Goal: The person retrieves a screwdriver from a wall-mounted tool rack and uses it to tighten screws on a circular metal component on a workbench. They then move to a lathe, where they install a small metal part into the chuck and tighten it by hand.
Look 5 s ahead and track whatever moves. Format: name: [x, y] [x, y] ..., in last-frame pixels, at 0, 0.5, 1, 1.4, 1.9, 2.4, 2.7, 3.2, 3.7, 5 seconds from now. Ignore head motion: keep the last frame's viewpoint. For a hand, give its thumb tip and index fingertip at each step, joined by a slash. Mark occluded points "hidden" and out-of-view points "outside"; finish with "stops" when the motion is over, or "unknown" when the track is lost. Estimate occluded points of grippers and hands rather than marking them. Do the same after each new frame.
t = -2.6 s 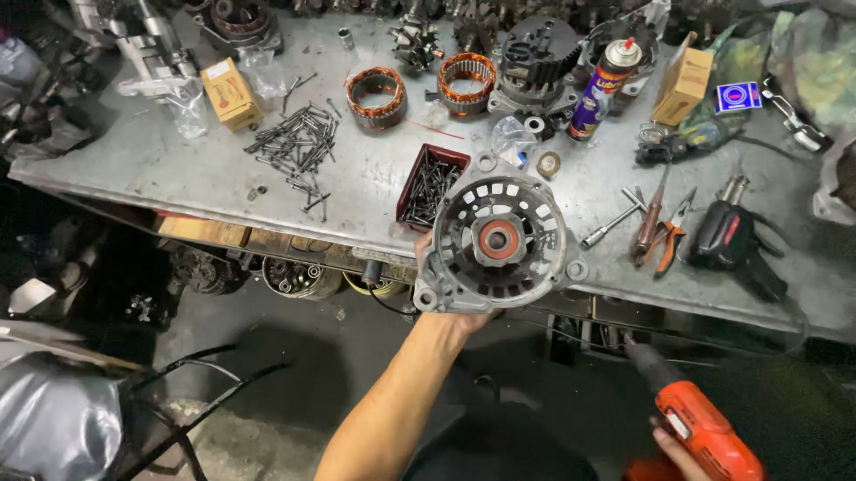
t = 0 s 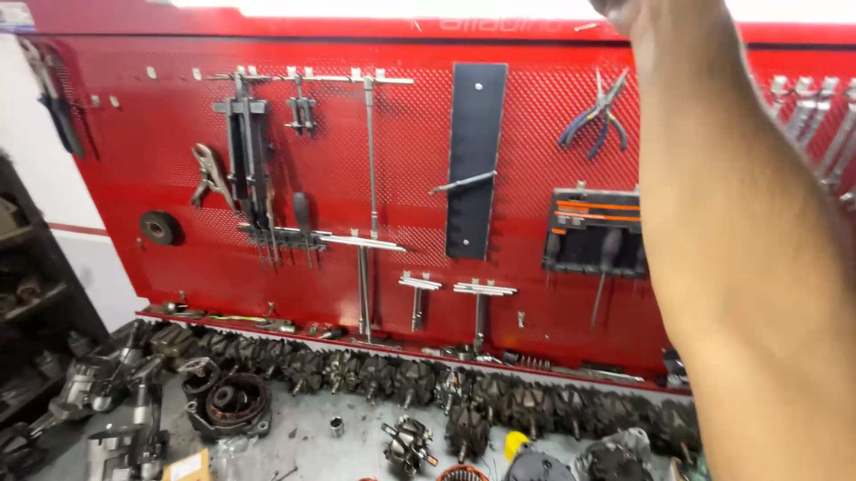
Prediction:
red metal tool case: hidden hidden [552, 452] outside outside outside outside outside outside outside

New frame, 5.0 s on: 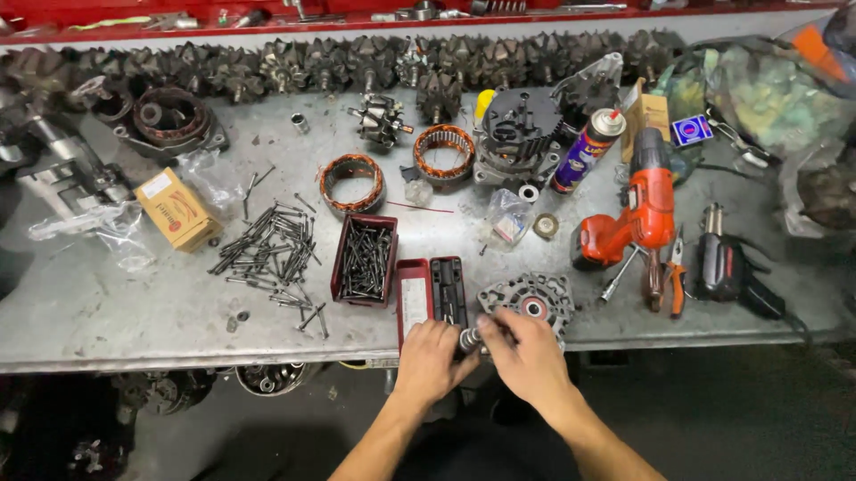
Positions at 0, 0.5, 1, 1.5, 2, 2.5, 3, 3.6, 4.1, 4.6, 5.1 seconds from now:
steel impact screwdriver: [472, 338] [555, 355] [613, 347] [608, 337] [567, 305] [570, 301] [573, 297] [591, 295] [590, 319] [606, 289] [609, 278]
left hand: [480, 355]/[458, 339] [570, 372]/[561, 359] [549, 365]/[542, 308] [543, 360]/[544, 317] [544, 365]/[540, 316] [542, 365]/[537, 319] [540, 360]/[540, 318] [537, 361]/[539, 318] [545, 357]/[547, 319] [555, 354]/[561, 301] [558, 350]/[558, 302]
right hand: [475, 327]/[497, 344] [574, 397]/[557, 376] [626, 364]/[630, 362] [621, 356]/[637, 350] [580, 325]/[575, 318] [565, 322]/[568, 312] [566, 290]/[552, 318] [606, 296]/[581, 320] [613, 314]/[573, 321] [633, 274]/[599, 291] [618, 274]/[593, 290]

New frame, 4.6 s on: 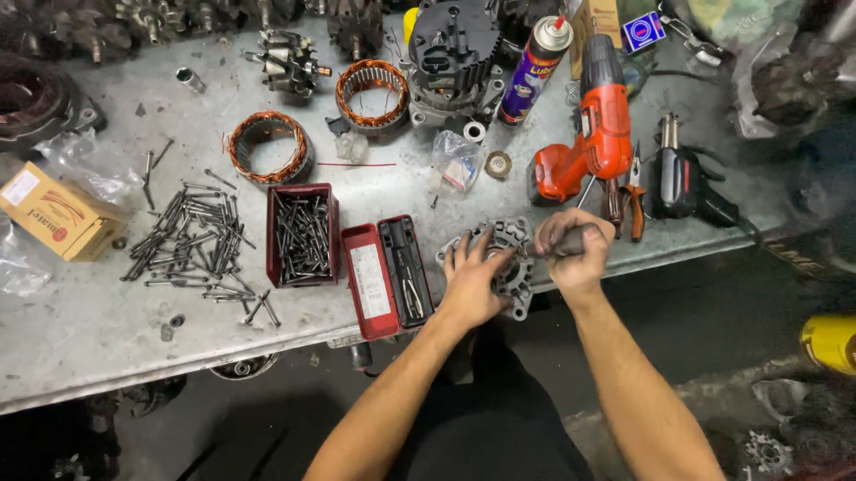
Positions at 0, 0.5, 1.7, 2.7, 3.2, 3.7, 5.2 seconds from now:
round aluminium alternator housing: [494, 265] [499, 261] [495, 260] [503, 260] [506, 272] [512, 265] [529, 213]
steel impact screwdriver: [562, 243] [565, 231] hidden [541, 233] [541, 219] hidden hidden
left hand: [512, 307]/[516, 250] [515, 303]/[513, 251] [546, 253]/[545, 189] [524, 220]/[538, 223] [481, 210]/[514, 213] [479, 217]/[507, 217] [580, 202]/[556, 165]
right hand: [591, 226]/[555, 245] [575, 227]/[549, 243] [525, 247]/[520, 259] [551, 215]/[534, 239] [542, 192]/[529, 218] [541, 217]/[547, 229] [517, 191]/[492, 209]

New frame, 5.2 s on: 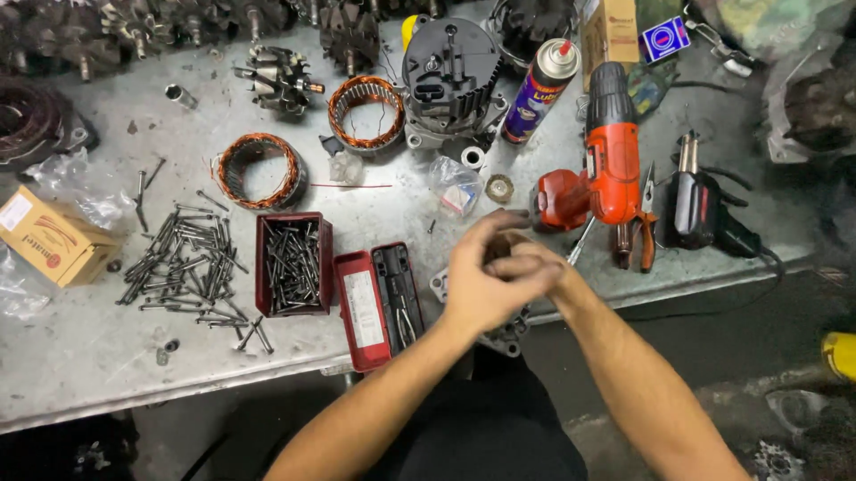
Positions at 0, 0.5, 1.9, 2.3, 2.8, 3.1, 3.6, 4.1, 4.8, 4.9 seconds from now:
round aluminium alternator housing: [487, 305] [487, 305] [491, 344] [478, 331] stops
steel impact screwdriver: hidden [507, 274] [490, 326] [495, 315] [478, 325] [469, 330] [486, 297] [472, 312] [454, 332] [465, 328]
left hand: [557, 267]/[532, 227] [552, 295]/[543, 286] [427, 324]/[469, 275] [539, 348]/[530, 299] [485, 303]/[496, 260] [523, 323]/[503, 312] [526, 329]/[528, 288] [539, 330]/[493, 266] [489, 367]/[500, 354] [491, 360]/[512, 346]
right hand: [495, 251]/[473, 263] [519, 235]/[495, 253] [484, 343]/[483, 349] [451, 342]/[446, 339] [450, 318]/[449, 313] [469, 320]/[464, 320] [478, 326]/[464, 313] [505, 265]/[494, 251] [464, 251]/[468, 262] [460, 281]/[462, 298]

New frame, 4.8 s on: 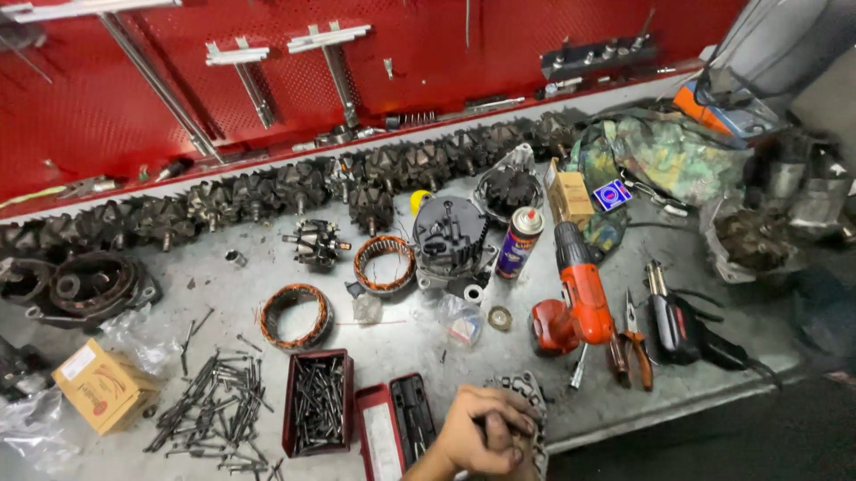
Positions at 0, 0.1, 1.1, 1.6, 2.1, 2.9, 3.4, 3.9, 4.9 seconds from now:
round aluminium alternator housing: [515, 417] [515, 417] [515, 417] [515, 417] [515, 417] [515, 417] [510, 436] [485, 443] outside
steel impact screwdriver: [487, 428] [495, 426] hidden hidden [497, 451] [597, 476] [729, 478] [772, 334] [766, 331]
left hand: [523, 448]/[530, 435] [523, 445]/[539, 428] [548, 444]/[503, 379] [502, 413]/[505, 425] [513, 453]/[517, 427] [470, 426]/[485, 418] [559, 451]/[564, 442] [494, 459]/[485, 434] [501, 475]/[525, 463]
right hand: [482, 354]/[487, 366] [483, 381]/[488, 399] [494, 414]/[485, 413] unknown

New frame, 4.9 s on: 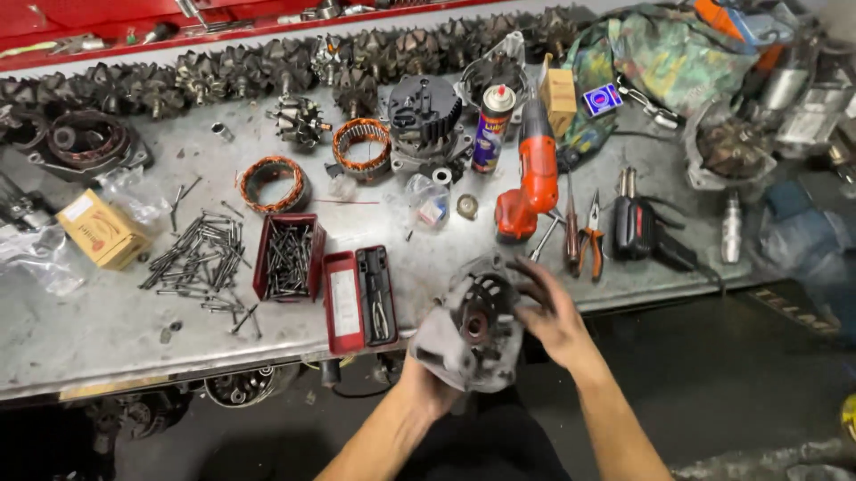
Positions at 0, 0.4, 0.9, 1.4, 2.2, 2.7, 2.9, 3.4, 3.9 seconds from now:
round aluminium alternator housing: [473, 327] [442, 361] [401, 368] [495, 403] [437, 368] [468, 357] [473, 318] [457, 293] [454, 284]
left hand: [443, 311]/[468, 308] [362, 349]/[448, 324] [331, 374]/[423, 347] [480, 466]/[480, 404] [400, 378]/[467, 361] [425, 366]/[458, 361] [421, 323]/[434, 334] [436, 319]/[423, 320] [431, 304]/[415, 307]
right hand: [518, 307]/[523, 261] [502, 331]/[507, 300] [550, 385]/[519, 374] [547, 351]/[513, 337] [543, 401]/[492, 375] [501, 379]/[496, 356] [498, 349]/[502, 323] [478, 319]/[479, 305] [485, 332]/[471, 313]

